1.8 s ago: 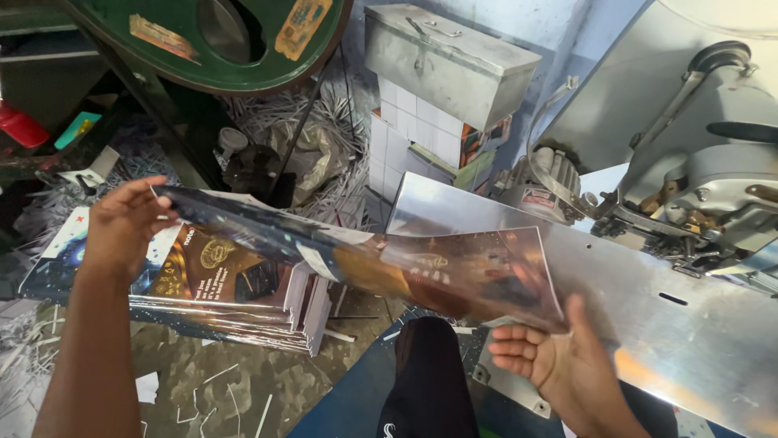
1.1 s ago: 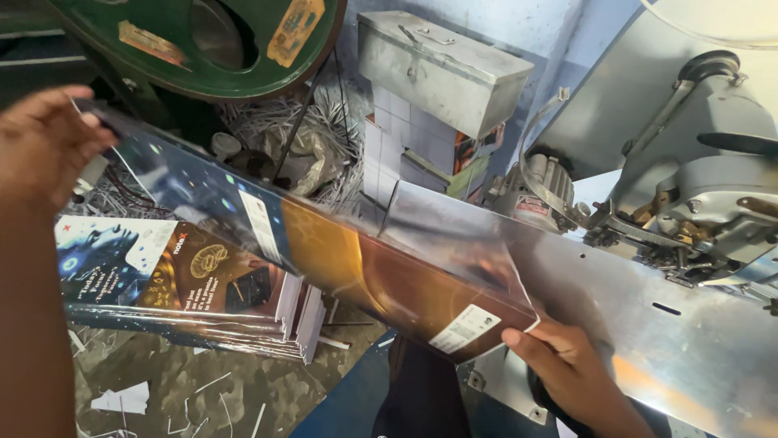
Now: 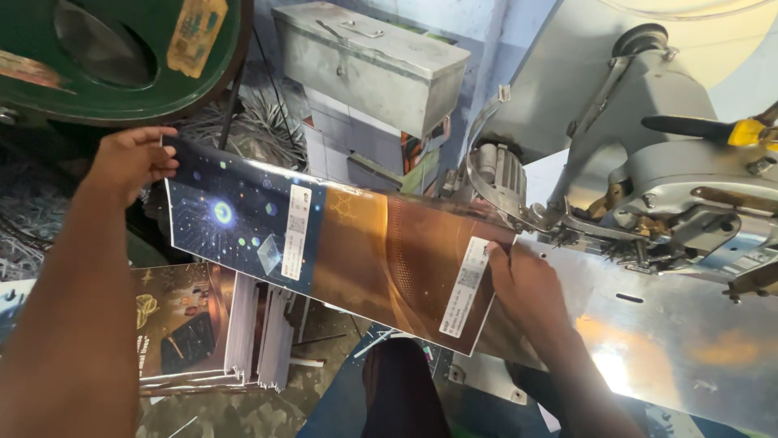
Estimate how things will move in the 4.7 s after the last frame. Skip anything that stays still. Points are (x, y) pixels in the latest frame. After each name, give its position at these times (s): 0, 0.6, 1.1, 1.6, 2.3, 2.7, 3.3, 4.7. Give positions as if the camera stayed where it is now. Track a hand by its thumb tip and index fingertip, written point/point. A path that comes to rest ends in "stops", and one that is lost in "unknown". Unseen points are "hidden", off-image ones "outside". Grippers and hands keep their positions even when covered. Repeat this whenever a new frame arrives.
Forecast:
long glossy blue and brown booklet: (328, 243) (351, 258) (396, 263) (427, 272) (456, 280) (459, 280) (462, 281) (483, 289)
left hand: (170, 154)/(174, 134) (206, 172)/(215, 157) (249, 182)/(258, 166) (282, 183)/(290, 168) (308, 192)/(317, 175) (312, 192)/(320, 176) (313, 183)/(321, 177) (330, 188)/(334, 180)
right hand: (493, 247)/(504, 263) (516, 253)/(530, 264) (570, 260)/(569, 256) (612, 268)/(616, 287) (646, 277)/(661, 305) (645, 285)/(659, 256) (650, 291)/(663, 261) (679, 293)/(692, 260)

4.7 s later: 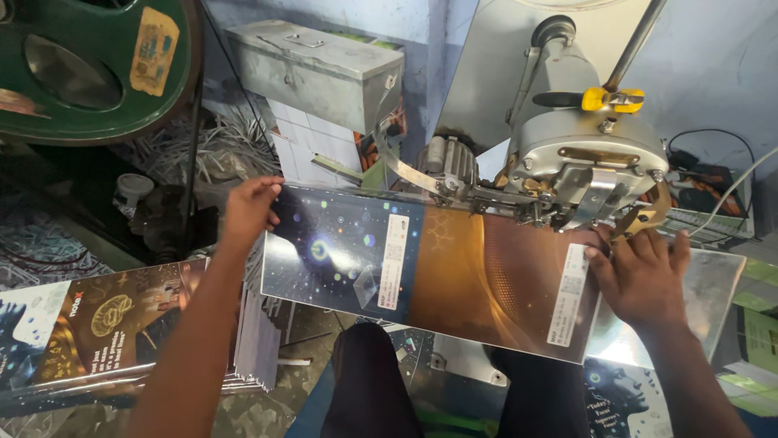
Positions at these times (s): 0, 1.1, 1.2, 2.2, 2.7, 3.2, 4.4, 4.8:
long glossy blue and brown booklet: (419, 269) (459, 274) (459, 275) (502, 286) (521, 290) (527, 291) (573, 298) (581, 299)
left hand: (277, 187)/(281, 180) (310, 192)/(311, 183) (311, 192)/(312, 183) (349, 200)/(350, 190) (366, 203)/(367, 192) (369, 210)/(359, 204) (406, 230)/(411, 221) (413, 230)/(416, 226)
right hand: (593, 257)/(606, 226) (639, 267)/(650, 239) (640, 266)/(650, 238) (692, 278)/(698, 261) (718, 277)/(728, 256) (712, 273)/(716, 253) (606, 259)/(620, 254) (609, 260)/(623, 255)

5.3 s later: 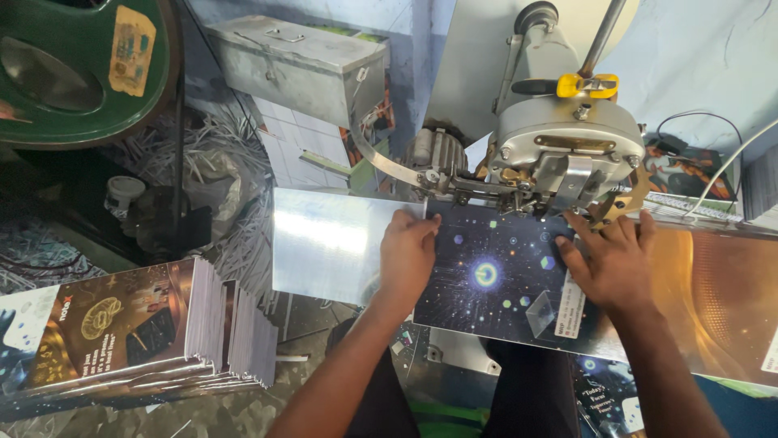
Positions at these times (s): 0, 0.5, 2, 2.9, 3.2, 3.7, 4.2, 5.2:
long glossy blue and brown booklet: (602, 290) (633, 295) (700, 295) (709, 299) (704, 304) (729, 308) outside outside
left hand: (433, 228)/(438, 222) (459, 228)/(463, 225) (508, 240)/(519, 234) (512, 241)/(525, 230) (511, 243)/(521, 230) (506, 247)/(516, 224) stops
right hand: (562, 246)/(571, 214) (590, 247)/(597, 219) (575, 254)/(582, 222) (589, 255)/(603, 234) (686, 285)/(660, 217) (706, 285)/(690, 220) outside outside/(685, 433)

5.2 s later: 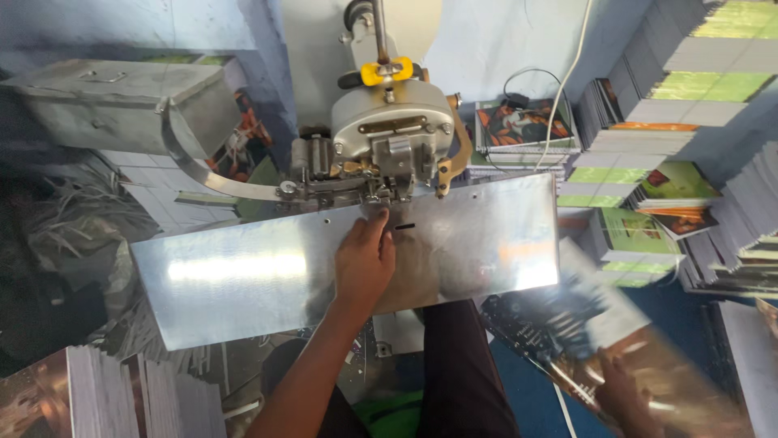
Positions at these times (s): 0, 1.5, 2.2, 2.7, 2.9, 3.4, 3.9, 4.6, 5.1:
long glossy blue and brown booklet: (620, 355) (507, 346) (507, 346) (507, 346) (507, 346) hidden hidden hidden hidden
long glossy blue and brown booklet: (18, 408) (18, 408) (18, 408) (18, 408) (18, 408) (18, 408) (18, 408) outside outside
left hand: (388, 235)/(385, 212) (290, 272)/(280, 253) (225, 286)/(202, 261) (224, 290)/(201, 261) (227, 304)/(194, 270) (170, 382)/(148, 354) outside outside/(65, 435) outside
right hand: (587, 386)/(594, 346) (496, 243)/(494, 216) (372, 263)/(362, 244) (277, 272)/(257, 262) (258, 270)/(229, 256) (231, 261)/(212, 229) (228, 263)/(210, 231) (228, 264)/(209, 233) (183, 382)/(162, 363)

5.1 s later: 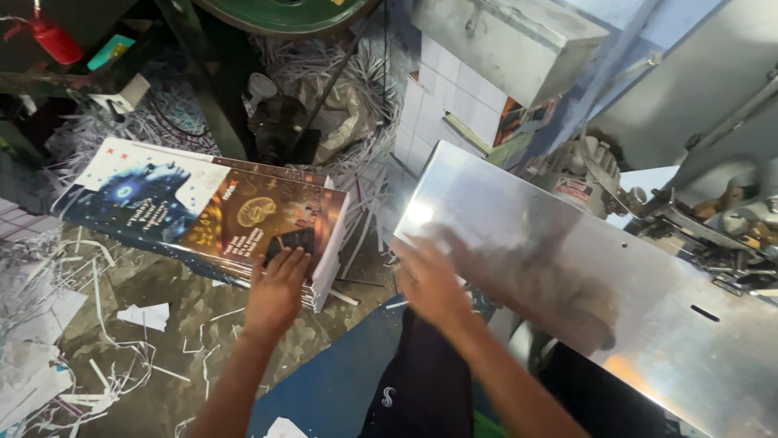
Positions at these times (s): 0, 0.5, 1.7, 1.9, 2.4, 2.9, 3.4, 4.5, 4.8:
long glossy blue and brown booklet: (204, 209) (215, 215) (216, 225) (221, 231) (248, 258) (322, 252) (347, 247) (364, 203) (355, 197)
left hand: (295, 280)/(305, 256) (324, 292)/(329, 268) (305, 207)/(309, 197) (315, 217)/(317, 209) (347, 245)/(353, 229) (306, 169)/(287, 174) (247, 154)/(237, 152) (185, 87)/(189, 65) (175, 68)/(178, 47)
right hand: (401, 270)/(399, 244) (338, 265)/(335, 263) (336, 274)/(342, 252) (332, 296)/(330, 294) (378, 330)/(371, 331) (469, 343)/(458, 342) (500, 347)/(493, 328) (550, 337)/(554, 355) (549, 334)/(537, 311)

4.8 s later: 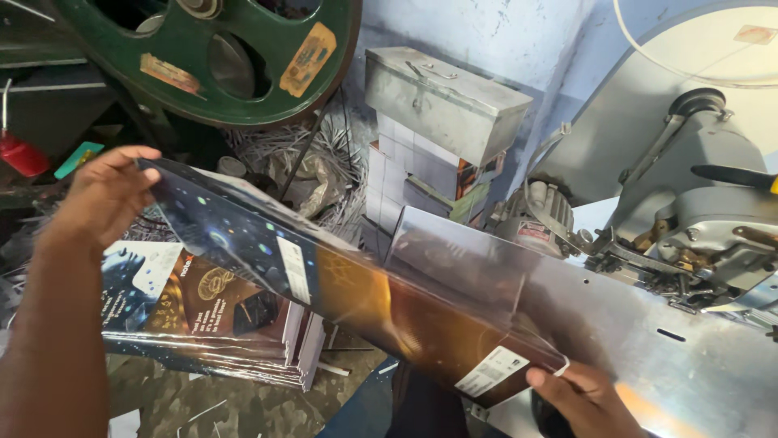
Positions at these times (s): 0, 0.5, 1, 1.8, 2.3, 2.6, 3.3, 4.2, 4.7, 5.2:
long glossy blue and brown booklet: (328, 275) (320, 206) (373, 240) (418, 269) (454, 278) (469, 285) (491, 297) (505, 301) (506, 301) (515, 306)
left hand: (153, 173)/(156, 154) (142, 104)/(145, 88) (261, 139)/(266, 129) (321, 177)/(321, 163) (345, 187)/(351, 177) (357, 189)/(364, 177) (378, 199)/(386, 190) (387, 200)/(393, 193) (387, 201)/(393, 192) (399, 205)/(405, 195)
right hand: (534, 377)/(521, 355) (498, 320)/(497, 320) (531, 278)/(519, 275) (588, 295)/(602, 319) (631, 304)/(628, 338) (650, 312)/(648, 350) (687, 329)/(687, 353) (710, 333)/(712, 307) (713, 335)/(712, 308) (720, 339)/(723, 323)

